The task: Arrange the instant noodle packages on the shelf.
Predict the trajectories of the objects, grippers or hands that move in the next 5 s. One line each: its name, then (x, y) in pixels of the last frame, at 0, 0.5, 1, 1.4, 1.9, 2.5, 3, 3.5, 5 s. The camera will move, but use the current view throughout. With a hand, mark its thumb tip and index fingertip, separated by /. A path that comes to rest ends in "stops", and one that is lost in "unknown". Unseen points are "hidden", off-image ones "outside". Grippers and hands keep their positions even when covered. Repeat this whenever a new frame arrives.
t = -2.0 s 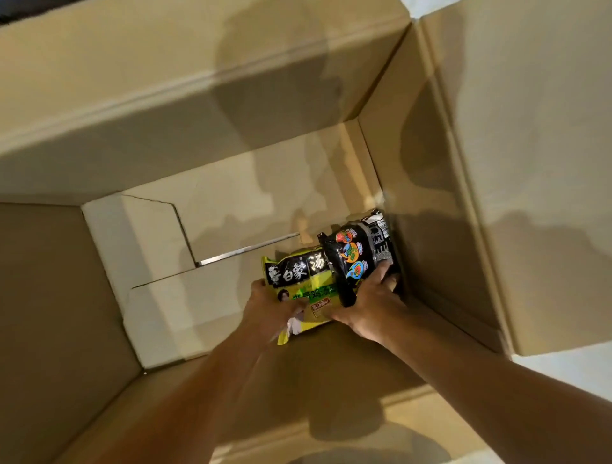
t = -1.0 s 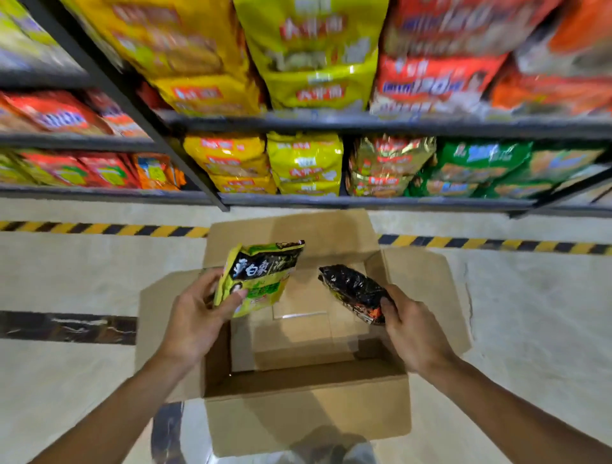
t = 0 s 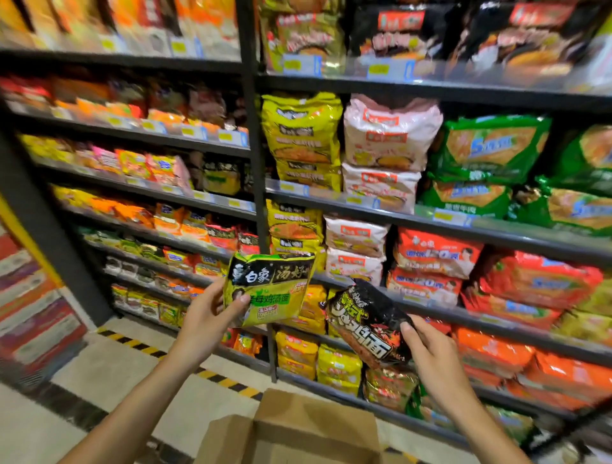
yellow-green instant noodle packet: (271, 288) (79, 294) outside outside (9, 221) (159, 182) (201, 171) (217, 180) (211, 180)
black instant noodle packet: (370, 322) (252, 294) (30, 309) (28, 292) (127, 232) (209, 203) (229, 195) (235, 188) (253, 194)
left hand: (247, 295)/(249, 285) (32, 312)/(38, 302) outside outside outside (140, 181)/(147, 174) (187, 171)/(188, 162) (202, 178)/(196, 177) (216, 202)/(226, 191)
right hand: (404, 324)/(391, 322) (270, 288)/(274, 290) (18, 304)/(35, 300) (12, 282)/(27, 284) (127, 222)/(125, 226) (203, 190)/(216, 197) (228, 190)/(231, 190) (235, 181)/(238, 183) (223, 205)/(234, 194)

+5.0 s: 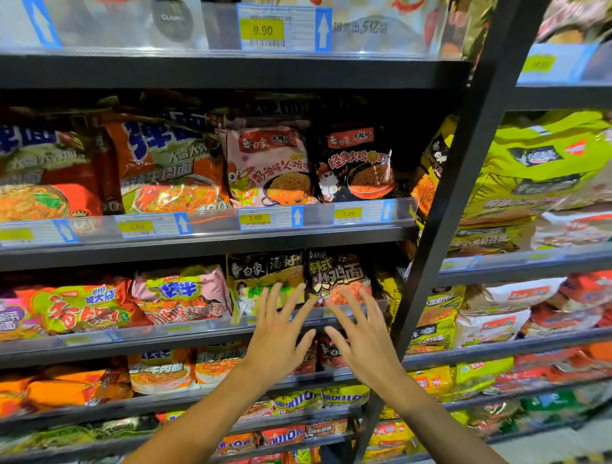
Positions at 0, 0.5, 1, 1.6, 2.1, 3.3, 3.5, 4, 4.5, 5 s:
left hand: (314, 328)/(312, 297) (292, 326)/(283, 297) (253, 351)/(256, 310) (164, 222)/(184, 192) (177, 209)/(187, 201) outside outside outside outside outside
right hand: (329, 327)/(331, 298) (319, 310)/(325, 290) (308, 325)/(319, 293) (220, 223)/(239, 190) (236, 205)/(252, 190) (16, 217)/(53, 197) outside outside outside outside

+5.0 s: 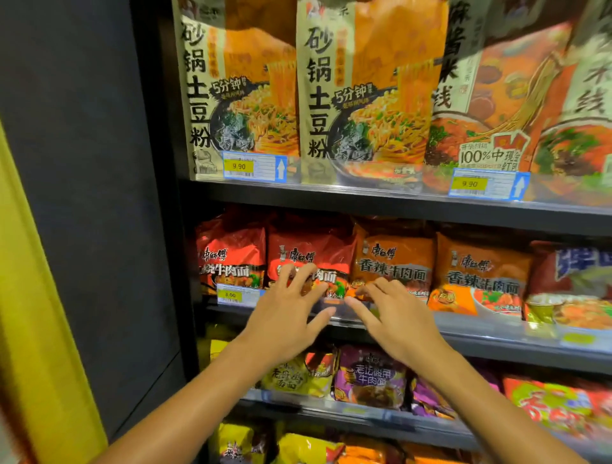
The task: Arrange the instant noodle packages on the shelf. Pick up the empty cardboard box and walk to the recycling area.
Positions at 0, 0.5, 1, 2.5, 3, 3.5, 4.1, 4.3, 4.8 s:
left hand: (332, 308)/(325, 284) (274, 289)/(264, 262) (289, 304)/(286, 282) (256, 273)/(246, 261) (266, 291)/(261, 254) (333, 335)/(331, 292) outside outside unknown
right hand: (349, 298)/(358, 294) (307, 289)/(321, 283) (345, 302)/(348, 294) (301, 289)/(308, 255) (314, 297)/(324, 257) (395, 339)/(399, 296) outside outside unknown

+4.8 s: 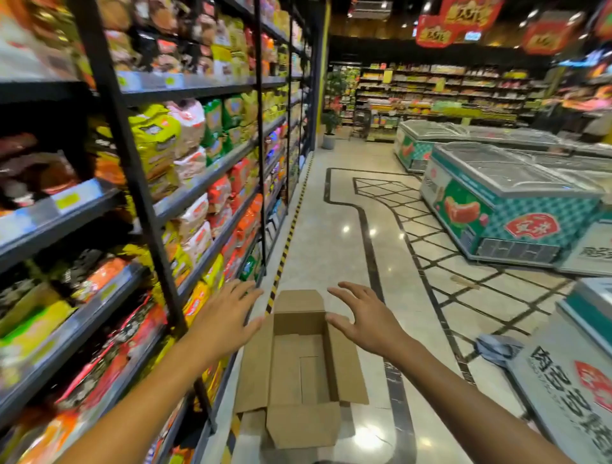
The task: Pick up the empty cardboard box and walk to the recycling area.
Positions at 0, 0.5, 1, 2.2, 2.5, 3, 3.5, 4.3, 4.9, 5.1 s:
open cardboard box: (301, 364) (301, 364) (301, 364) (300, 359) (299, 349) (307, 302) (324, 239) (389, 202) (435, 188) (439, 179)
left hand: (264, 317)/(259, 294) (311, 291)/(307, 274) (290, 322)/(282, 318) (274, 396)/(265, 373) (268, 379)/(265, 361) (272, 329)/(269, 313) (280, 270)/(276, 251) (340, 226)/(337, 209) (392, 207)/(388, 192) (399, 198)/(395, 184)
right hand: (326, 313)/(330, 285) (364, 287)/(365, 269) (342, 321)/(345, 310) (334, 397)/(340, 378) (337, 380)/(338, 367) (349, 328)/(349, 315) (367, 277)/(370, 259) (429, 252)/(439, 232) (473, 229)/(484, 215) (473, 215)/(482, 201)

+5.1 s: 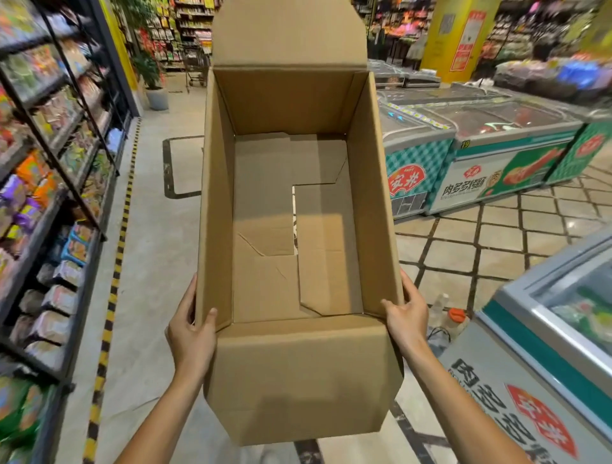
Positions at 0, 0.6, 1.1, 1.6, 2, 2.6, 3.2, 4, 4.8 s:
open cardboard box: (296, 218) (306, 157) (300, 127) (301, 118) (303, 121) (304, 136) (304, 175) (306, 195) (306, 192)
left hand: (215, 310)/(194, 276) (255, 195)/(244, 175) (270, 154)/(260, 138) (279, 137)/(271, 126) (287, 133)/(280, 124) (295, 146)/(287, 139) (295, 187)/(289, 181) (298, 208)/(292, 203) (297, 204)/(293, 201)
right hand: (385, 304)/(394, 266) (357, 202)/(366, 182) (345, 155)/(348, 140) (338, 135)/(339, 121) (336, 134)/(336, 125) (333, 146)/(332, 139) (331, 183)/(329, 179) (331, 202)/(331, 196) (330, 201)/(329, 198)

